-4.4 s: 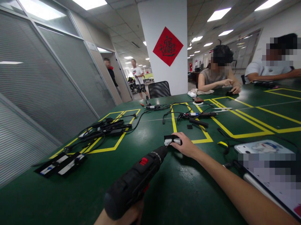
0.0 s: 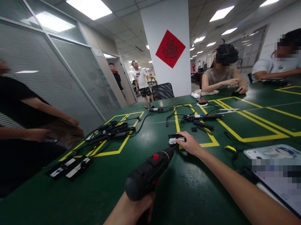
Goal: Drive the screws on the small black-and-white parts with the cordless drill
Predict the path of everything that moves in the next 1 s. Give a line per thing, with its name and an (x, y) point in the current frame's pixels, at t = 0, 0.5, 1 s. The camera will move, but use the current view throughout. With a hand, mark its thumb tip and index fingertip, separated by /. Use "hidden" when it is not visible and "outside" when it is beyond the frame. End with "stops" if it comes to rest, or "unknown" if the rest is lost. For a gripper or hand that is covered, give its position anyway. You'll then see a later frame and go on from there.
left hand: (155, 181)/(161, 163) (154, 188)/(159, 172) (158, 173)/(159, 168)

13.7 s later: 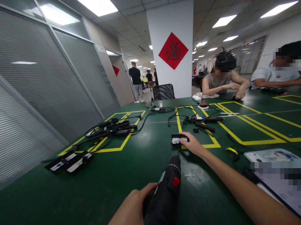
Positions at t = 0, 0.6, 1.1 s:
black and red cordless drill: (167, 191) (163, 189) (181, 202)
left hand: (163, 209)/(159, 190) (154, 197)/(157, 184) outside/(172, 192)
right hand: (181, 139)/(180, 134) (180, 147)/(175, 137) (196, 134)/(192, 131)

